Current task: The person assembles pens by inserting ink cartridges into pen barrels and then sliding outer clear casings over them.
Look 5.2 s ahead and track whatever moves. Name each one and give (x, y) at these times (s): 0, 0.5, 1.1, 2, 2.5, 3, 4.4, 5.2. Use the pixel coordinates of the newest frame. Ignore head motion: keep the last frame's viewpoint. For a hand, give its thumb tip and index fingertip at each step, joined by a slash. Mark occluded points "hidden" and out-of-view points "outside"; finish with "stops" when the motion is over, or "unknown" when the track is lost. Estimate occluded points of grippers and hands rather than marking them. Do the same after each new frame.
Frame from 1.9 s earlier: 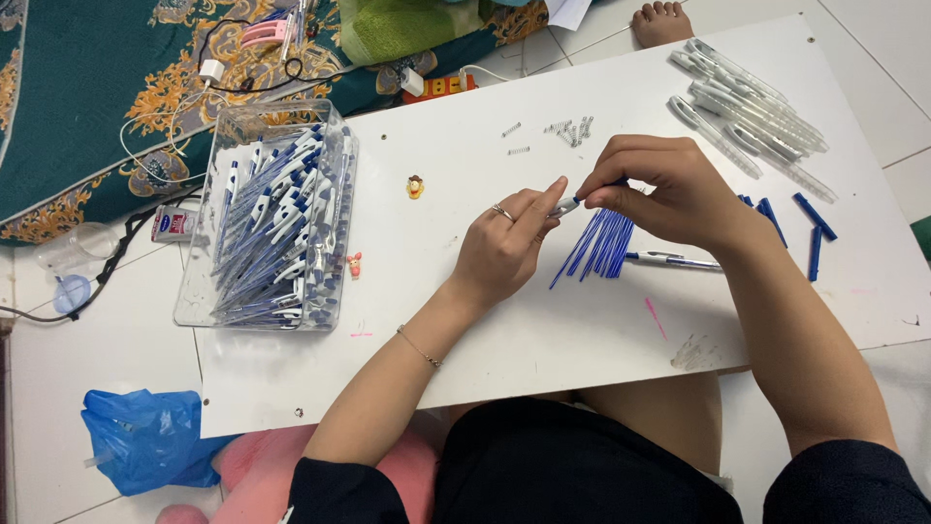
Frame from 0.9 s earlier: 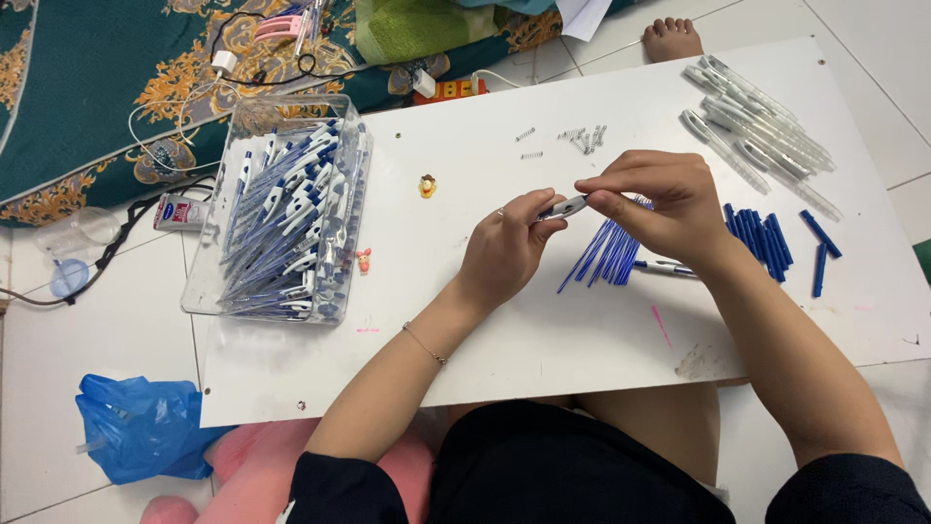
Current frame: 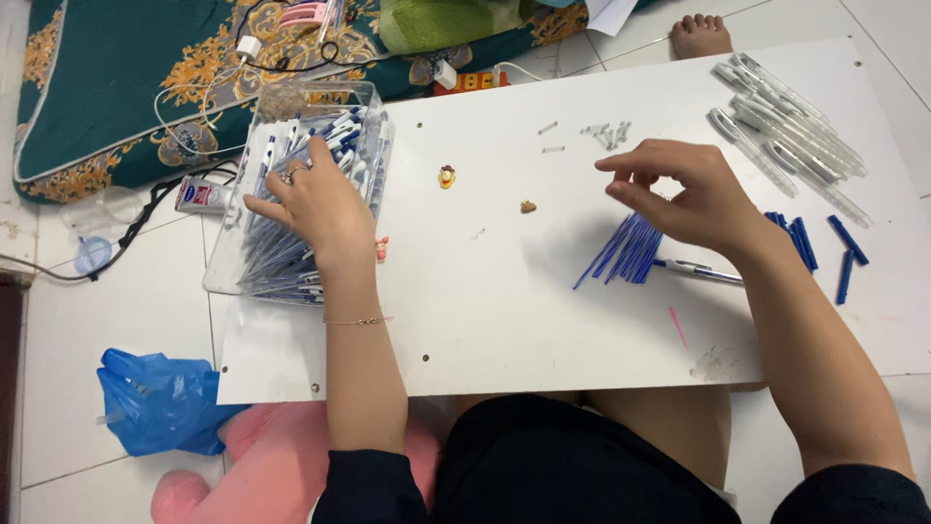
small metal spring: (553, 148) (553, 148) (554, 165) (579, 185) hidden hidden hidden hidden
thin blue ink cartridge: hidden hidden hidden (616, 143) (573, 155) (530, 148) hidden hidden
clear pen barrel with white clip: (749, 151) (749, 151) (749, 151) (749, 151) (749, 151) (678, 135) (546, 181) (594, 187)
left hand: (326, 192)/(320, 148) (550, 204)/(569, 184) (552, 174)/(550, 172) (576, 192)/(578, 189) (573, 192)/(575, 188) (560, 173)/(558, 167) (530, 170)/(555, 159) (575, 193)/(596, 174)
right hand: (613, 182)/(600, 162) (653, 177)/(643, 166) (600, 255)/(596, 254) (611, 152)/(608, 152) (612, 165)/(619, 133) (682, 152)/(684, 142) (751, 211)/(768, 213) (636, 174)/(632, 171)

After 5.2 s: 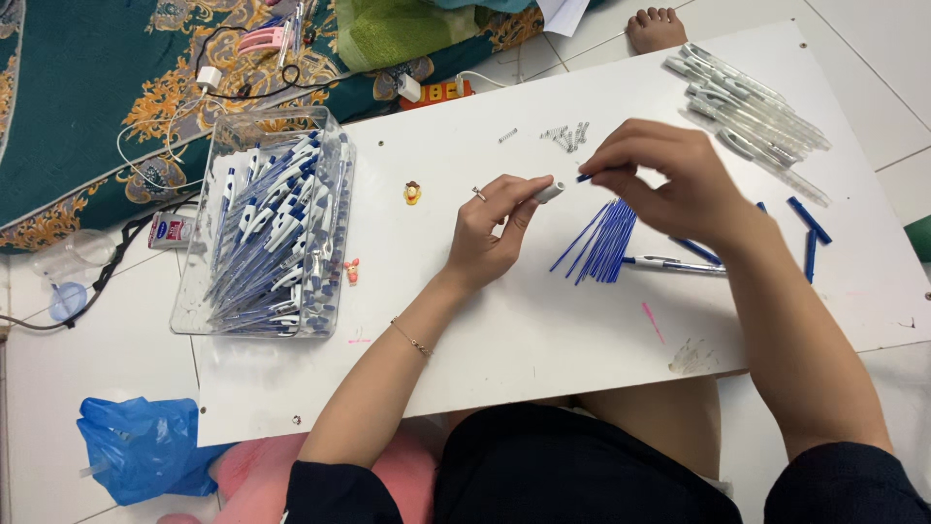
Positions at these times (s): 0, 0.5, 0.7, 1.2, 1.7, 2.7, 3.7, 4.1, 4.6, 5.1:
blue pen plunger: (585, 178) (573, 193) (567, 196) (572, 178) (560, 194) hidden hidden hidden hidden hidden
bunch of clear pen barrels: (751, 106) (751, 106) (751, 106) (751, 106) (751, 106) (684, 85) (697, 124) (707, 122) stops
thin blue ink cartridge: hidden hidden hidden hidden hidden hidden (577, 237) (577, 237) (589, 221) (571, 209)
left hand: (536, 198)/(553, 178) (542, 202)/(559, 188) (538, 204)/(556, 192) (525, 200)/(542, 184) (530, 205)/(549, 195) (278, 204)/(291, 169) (479, 201)/(487, 186) (507, 198)/(527, 181) (560, 237)/(555, 234) (538, 222)/(535, 225)
right hand: (591, 174)/(586, 172) (584, 184)/(575, 189) (576, 197)/(559, 192) (587, 180)/(583, 168) (562, 194)/(555, 191) (668, 86)/(661, 78) (655, 145)/(670, 93) (671, 156)/(680, 162) (677, 160)/(681, 161) (663, 159)/(661, 158)

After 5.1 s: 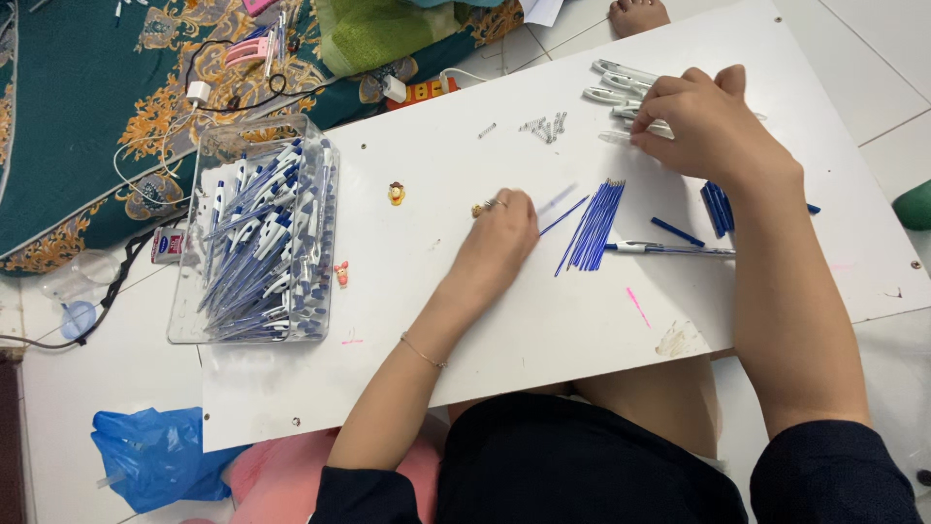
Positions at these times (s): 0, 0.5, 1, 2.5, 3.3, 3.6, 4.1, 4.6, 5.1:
thin blue ink cartridge: (554, 199) (466, 111) (495, 144) (537, 175) (537, 184) (509, 193) hidden hidden hidden
small metal spring: (486, 130) (494, 137) (530, 181) hidden hidden hidden hidden hidden hidden
clear pen barrel with white clip: (621, 137) (615, 117) (558, 173) (581, 160) (609, 126) (561, 152) (482, 187) (516, 184) (538, 210)
blue pen plunger: (676, 231) (676, 231) (676, 231) (676, 231) (676, 231) (676, 231) (676, 231) (664, 208) (578, 187)
left hand: (523, 214)/(520, 218) (491, 143)/(488, 138) (528, 181)/(528, 184) (538, 201)/(536, 204) (541, 205)/(543, 213) (529, 228)/(507, 189) (485, 187)/(483, 178) (529, 197)/(522, 182) (548, 210)/(532, 198)
right hand: (643, 143)/(641, 142) (618, 119)/(621, 117) (552, 169)/(536, 165) (597, 134)/(568, 150) (630, 96)/(586, 125) (566, 117)/(548, 149) (633, 198)/(668, 208) (653, 188)/(651, 197) (593, 176)/(596, 167)

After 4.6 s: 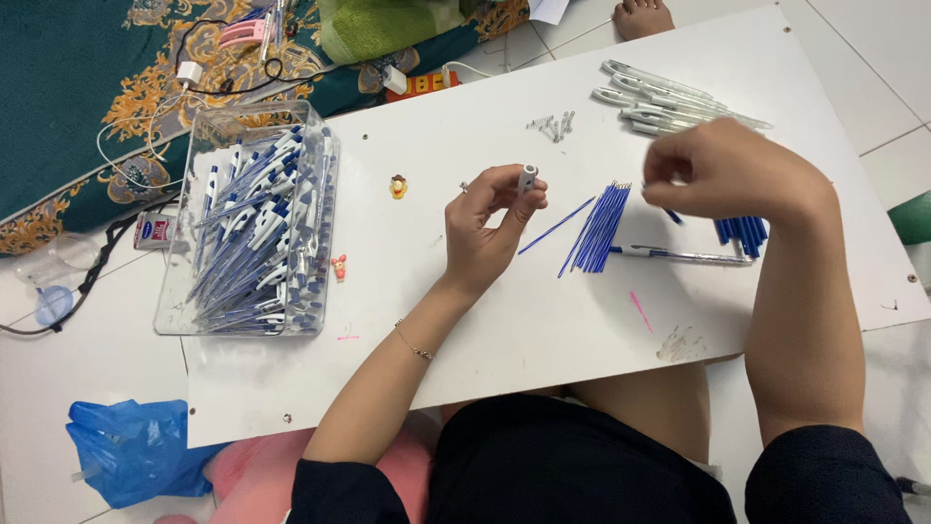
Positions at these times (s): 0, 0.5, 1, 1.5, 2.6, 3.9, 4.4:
clear pen barrel with white clip: (527, 182) (548, 209) (538, 204) (533, 188) hidden hidden hidden
blue pen plunger: (671, 213) (589, 189) (563, 197) (548, 182) hidden hidden hidden
thin blue ink cartridge: (556, 226) (556, 226) (556, 226) (556, 226) (556, 226) hidden (583, 134)
left hand: (539, 196)/(532, 181) (558, 210)/(543, 197) (550, 203)/(540, 193) (532, 189)/(526, 181) (403, 160)/(399, 144) (508, 156)/(509, 156) (517, 161)/(529, 157)
right hand: (661, 192)/(659, 201) (607, 177)/(611, 168) (562, 198)/(562, 191) (556, 176)/(550, 179) (650, 138)/(645, 122) (602, 140)/(596, 134) (571, 136)/(564, 135)

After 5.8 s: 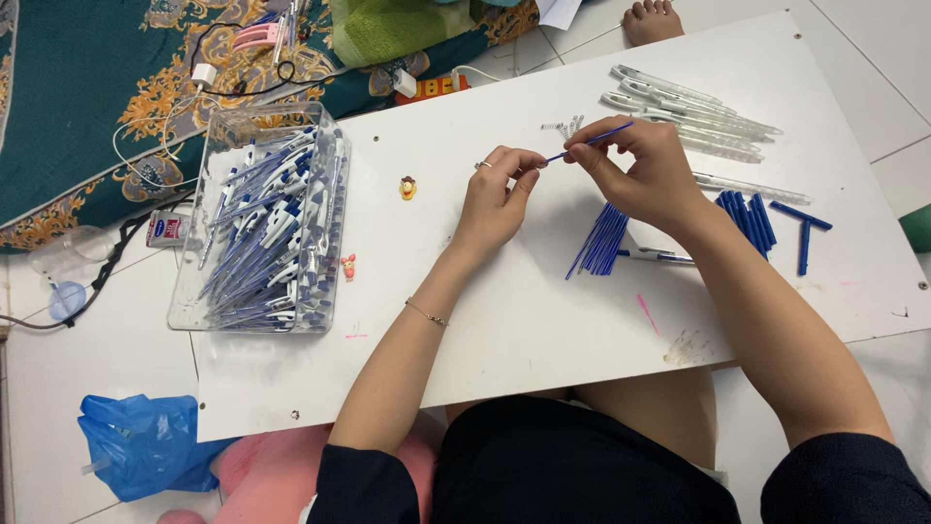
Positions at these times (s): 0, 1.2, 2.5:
thin blue ink cartridge: (589, 141) (489, 124) (530, 89)
clear pen barrel with white clip: (748, 188) (701, 178) (556, 193)
left hand: (536, 169)/(545, 163) (524, 152)/(522, 146) (542, 169)/(558, 130)
right hand: (574, 146)/(570, 147) (706, 184)/(710, 180) (552, 187)/(544, 170)

